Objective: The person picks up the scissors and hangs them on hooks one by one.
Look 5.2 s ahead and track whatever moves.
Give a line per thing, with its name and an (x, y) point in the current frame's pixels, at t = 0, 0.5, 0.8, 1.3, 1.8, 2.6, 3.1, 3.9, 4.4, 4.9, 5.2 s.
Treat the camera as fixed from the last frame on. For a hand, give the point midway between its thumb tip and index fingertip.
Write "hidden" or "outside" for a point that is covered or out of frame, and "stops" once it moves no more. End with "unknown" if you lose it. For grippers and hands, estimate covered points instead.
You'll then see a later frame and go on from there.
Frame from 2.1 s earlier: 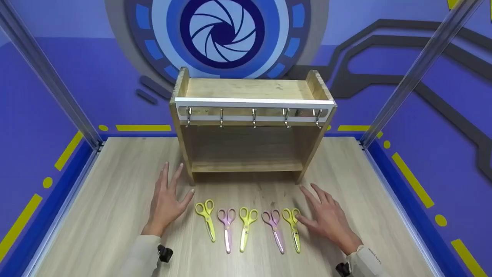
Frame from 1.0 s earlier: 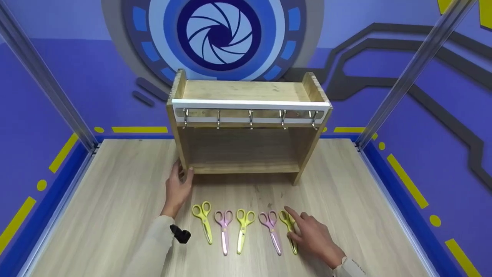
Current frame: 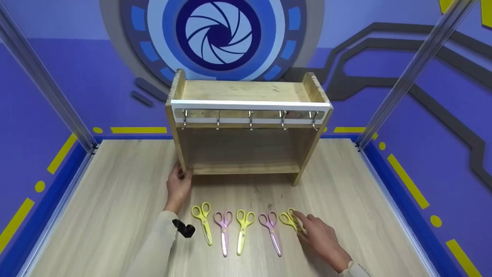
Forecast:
yellow scissors: (295, 225) (298, 223) (298, 223) (300, 220) (305, 201) (314, 162) (320, 149) (315, 144) (313, 143) (309, 142) (308, 141)
right hand: (298, 226) (307, 230) (307, 230) (309, 227) (315, 210) (322, 172) (326, 160) (322, 156) (317, 155) (313, 153) (311, 152)

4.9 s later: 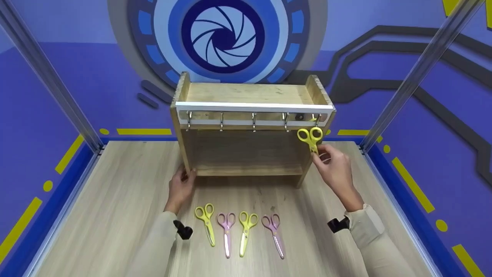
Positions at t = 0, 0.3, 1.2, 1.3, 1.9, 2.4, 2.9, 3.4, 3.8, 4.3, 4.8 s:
right hand: (316, 155) (314, 155) (311, 154) (311, 154) (312, 157) (308, 179) (292, 200) (280, 215) (275, 224) (273, 230) (274, 230)

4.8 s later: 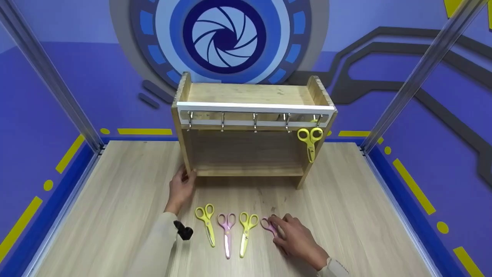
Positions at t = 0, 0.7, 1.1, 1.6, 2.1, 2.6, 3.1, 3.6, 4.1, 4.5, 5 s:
pink scissors: (274, 230) (274, 233) (274, 229) (274, 228) (274, 228) (276, 221) (282, 200) (292, 166) (290, 148) (286, 148) (285, 147)
right hand: (274, 231) (283, 233) (285, 232) (285, 232) (284, 232) (286, 225) (292, 206) (300, 174) (295, 160) (291, 160) (289, 160)

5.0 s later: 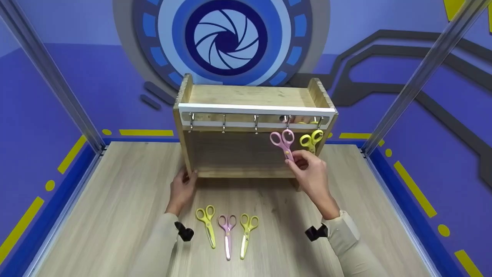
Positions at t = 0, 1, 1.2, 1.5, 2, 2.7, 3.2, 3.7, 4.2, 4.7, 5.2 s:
yellow scissors: (247, 232) (247, 232) (247, 232) (247, 232) (247, 232) (247, 232) (247, 232) (247, 232) (246, 232) (250, 232) (259, 228)
right hand: (290, 161) (286, 158) (286, 158) (286, 158) (287, 158) (280, 186) (257, 215) (247, 232) (245, 237) (250, 239) (268, 233)

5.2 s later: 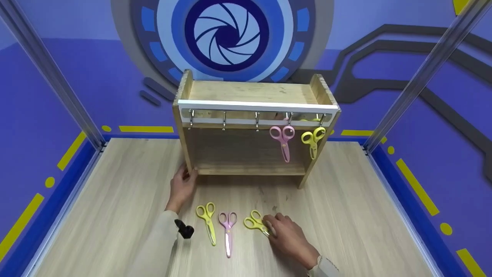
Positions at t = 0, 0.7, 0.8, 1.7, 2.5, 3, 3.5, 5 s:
yellow scissors: (260, 225) (260, 223) (259, 223) (259, 223) (264, 190) (262, 162) (260, 145) (257, 144)
right hand: (269, 230) (271, 230) (272, 229) (272, 229) (278, 195) (272, 170) (269, 157) (264, 158)

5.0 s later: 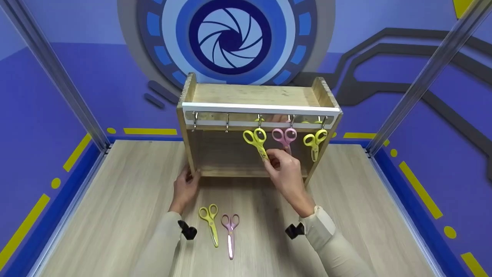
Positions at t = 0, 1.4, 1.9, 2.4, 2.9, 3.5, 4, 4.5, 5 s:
right hand: (267, 160) (262, 158) (262, 158) (265, 163) (250, 192) (233, 221) (227, 236) (227, 239) (239, 241)

